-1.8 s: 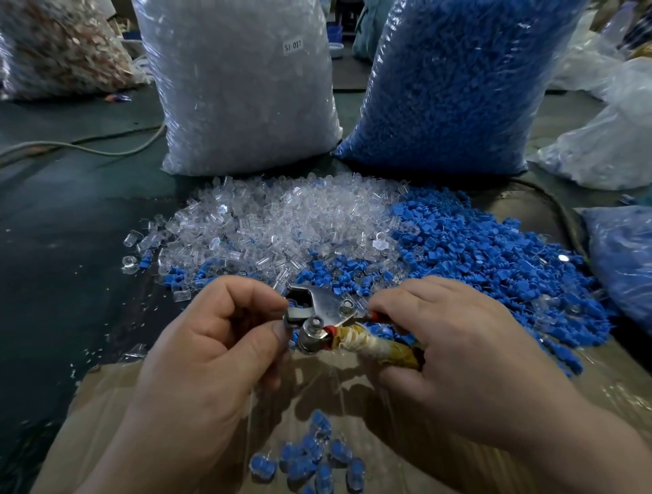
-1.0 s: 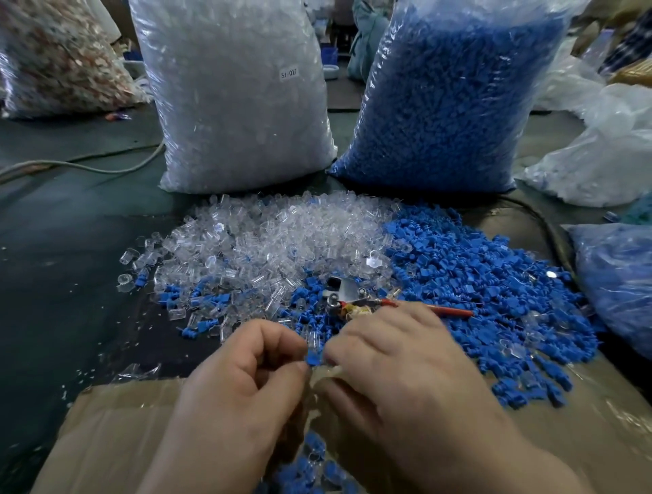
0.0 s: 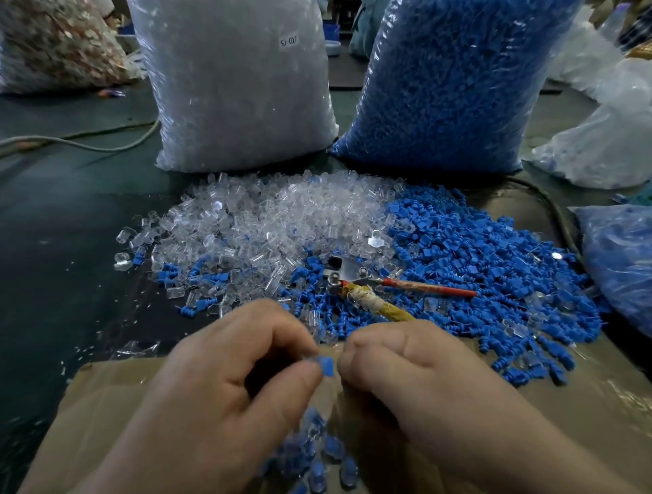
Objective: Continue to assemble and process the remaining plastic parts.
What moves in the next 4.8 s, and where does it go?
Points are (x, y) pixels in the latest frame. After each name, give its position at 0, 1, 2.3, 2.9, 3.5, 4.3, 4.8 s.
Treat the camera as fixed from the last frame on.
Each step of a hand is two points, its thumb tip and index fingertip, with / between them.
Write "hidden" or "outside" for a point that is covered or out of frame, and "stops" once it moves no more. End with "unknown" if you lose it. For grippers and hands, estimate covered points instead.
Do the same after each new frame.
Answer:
small blue and clear plastic assembly: (324, 365) (304, 407) stops
small blue plastic insert: hidden hidden hidden (363, 318) (326, 334) hidden hidden
left hand: (325, 379)/(311, 385) (289, 346)/(291, 333) (320, 357)/(303, 349) (310, 342)/(308, 314) (310, 343)/(303, 320) (316, 351)/(318, 322) (324, 369)/(322, 333)
right hand: (333, 364)/(358, 407) (324, 328)/(338, 331) (337, 339)/(364, 306) (356, 314)/(352, 310) (319, 344)/(326, 326) (328, 344)/(305, 325) (326, 350)/(309, 335)

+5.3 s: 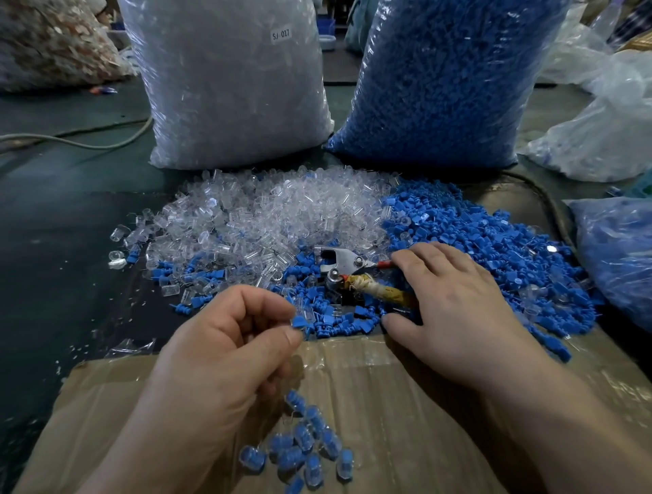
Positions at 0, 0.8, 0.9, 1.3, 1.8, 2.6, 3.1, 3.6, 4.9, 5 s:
pliers with red and yellow taped handles: (370, 281) (365, 275) (357, 288) (347, 323) (348, 326) (362, 287) (369, 289) stops
small clear plastic cap: (293, 325) (276, 309) (275, 309) hidden hidden hidden hidden hidden hidden hidden
small blue plastic insert: (300, 322) (280, 305) (279, 305) (277, 308) (276, 313) (303, 330) (311, 334) (322, 350) (296, 386) (296, 386)
small clear plastic cap: hidden hidden hidden hidden hidden hidden hidden hidden (294, 340) (280, 318)
left hand: (297, 350)/(294, 317) (278, 329)/(276, 302) (276, 326)/(276, 302) (275, 329)/(279, 299) (277, 335)/(281, 301) (293, 340)/(297, 311) (309, 326)/(296, 347) (307, 352)/(299, 363) (289, 340)/(289, 338) (276, 327)/(276, 326)
right hand: (376, 307)/(388, 239) (379, 310)/(376, 252) (380, 320)/(371, 259) (366, 351)/(345, 288) (359, 357)/(345, 299) (342, 318)/(356, 284) (323, 340)/(332, 347) (337, 347)/(355, 376) (328, 347)/(352, 358) (325, 339)/(337, 343)

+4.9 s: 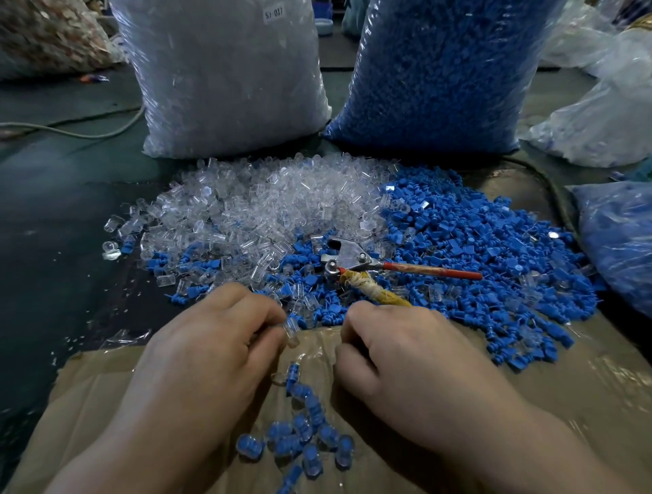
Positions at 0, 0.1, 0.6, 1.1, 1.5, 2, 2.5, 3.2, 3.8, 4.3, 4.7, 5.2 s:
pliers with red and yellow taped handles: (367, 277) (367, 277) (367, 277) (367, 277) (367, 277) (367, 277) (367, 277) (367, 277) (368, 258) (341, 304) (341, 310) (363, 280)
small clear plastic cap: (290, 329) (276, 307) (260, 299) (289, 310) (285, 303) (307, 310) hidden hidden hidden hidden hidden hidden
small blue plastic insert: hidden hidden hidden (324, 306) (316, 309) (312, 317) (308, 321) (287, 307) (278, 297) (270, 291) (269, 294) (291, 315)
left hand: (285, 329)/(286, 327) (272, 316)/(272, 315) (257, 295)/(248, 296) (293, 332)/(282, 298) (278, 306)/(280, 311) (307, 332)/(308, 310) (306, 337)/(311, 305) (298, 320)/(278, 290) (280, 320)/(271, 289) (268, 317)/(270, 286) (268, 316)/(263, 289) (286, 322)/(285, 297)
right hand: (324, 336)/(349, 347) (322, 327)/(334, 331) (275, 376)/(265, 365) (320, 317)/(316, 297) (312, 319)/(313, 301) (320, 312)/(310, 305) (310, 320)/(307, 318) (366, 310)/(389, 222) (374, 296)/(374, 258) (358, 340)/(348, 280) (347, 348)/(338, 307) (363, 300)/(383, 254)

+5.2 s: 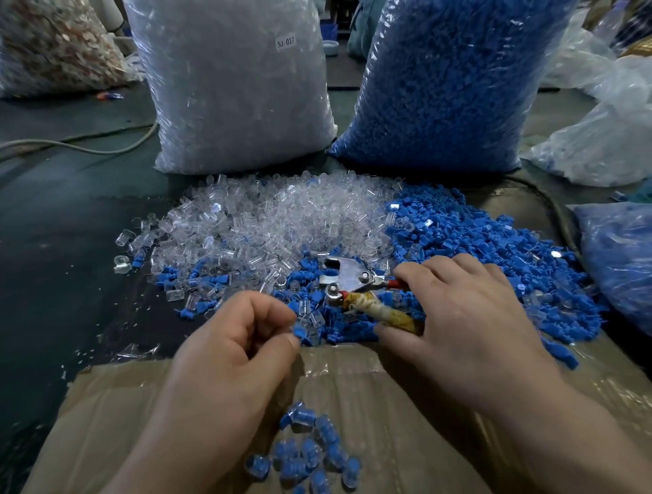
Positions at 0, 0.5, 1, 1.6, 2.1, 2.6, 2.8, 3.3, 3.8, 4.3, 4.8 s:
small blue plastic insert: (298, 331) (320, 340) (317, 341) (328, 349) (330, 406) (334, 402) (334, 402) hidden hidden hidden hidden
small clear plastic cap: hidden hidden hidden hidden hidden (274, 334) (277, 335) (271, 325) (282, 333) (292, 331) (302, 328)
left hand: (294, 339)/(293, 313) (314, 353)/(324, 325) (310, 315)/(314, 331) (320, 341)/(318, 336) (332, 415)/(321, 397) (300, 352)/(284, 313) (289, 346)/(283, 325) (270, 328)/(265, 326) (315, 362)/(280, 328) (305, 337)/(286, 336) (321, 346)/(300, 333)
right hand: (369, 318)/(388, 272) (324, 338)/(340, 343) (327, 341)/(336, 350) (327, 355)/(346, 401) (323, 363)/(341, 347) (298, 354)/(322, 336) (304, 345)/(333, 344) (290, 414)/(320, 406) (334, 320)/(325, 330) (341, 322)/(328, 337) (339, 326)/(331, 335)

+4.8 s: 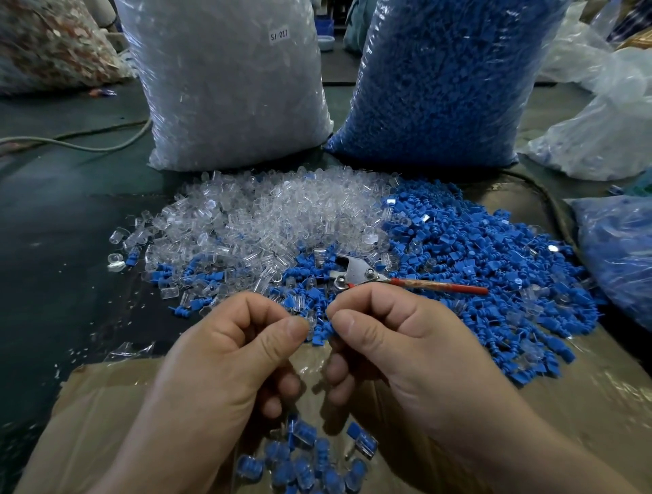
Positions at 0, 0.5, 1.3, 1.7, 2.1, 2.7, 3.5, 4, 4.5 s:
pliers with red and yellow taped handles: (376, 279) (376, 279) (376, 279) (376, 279) (375, 292) (366, 288) (348, 327) (363, 297) (367, 283)
small clear plastic cap: (296, 324) (307, 322) (307, 332) hidden hidden hidden hidden hidden hidden
small blue plastic insert: hidden hidden (314, 331) (307, 330) (301, 329) (285, 313) (278, 311) (291, 332) (311, 334)
left hand: (315, 342)/(296, 329) (321, 332)/(300, 330) (306, 346)/(315, 325) (320, 369)/(319, 336) (305, 358)/(298, 326) (284, 340)/(281, 311) (282, 323)/(274, 307) (283, 336)/(286, 320) (302, 345)/(308, 318)
right hand: (335, 321)/(326, 331) (333, 324)/(325, 312) (320, 330)/(315, 325) (322, 348)/(300, 326) (366, 320)/(379, 256) (365, 315)/(371, 286) (346, 355)/(345, 304) (355, 318)/(376, 275) (320, 343)/(325, 347)

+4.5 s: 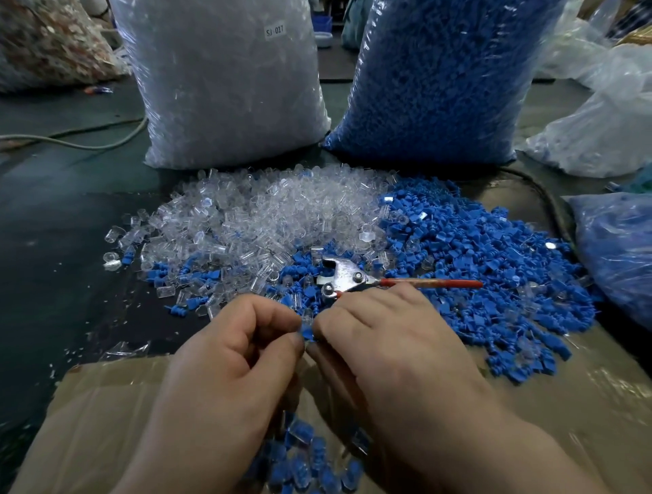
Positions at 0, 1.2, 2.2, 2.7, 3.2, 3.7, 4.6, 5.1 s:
small blue plastic insert: (307, 332) hidden (290, 408) stops
small clear plastic cap: hidden hidden hidden hidden (286, 323) (302, 324) hidden hidden
small blue plastic insert: hidden hidden hidden hidden hidden (310, 328) (291, 325) (277, 305)
left hand: (298, 343)/(304, 316) (310, 398)/(296, 397) (299, 356)/(293, 329) (283, 329)/(284, 330) (286, 332)/(281, 323) (294, 331)/(298, 323) (288, 351)/(286, 319) (274, 322)/(273, 303)
right hand: (316, 341)/(321, 345) (306, 345)/(324, 305) (293, 331)/(316, 329) (324, 328)/(328, 329) (333, 303)/(328, 328) (314, 325)/(304, 324) (364, 316)/(382, 246) (362, 318)/(360, 274)

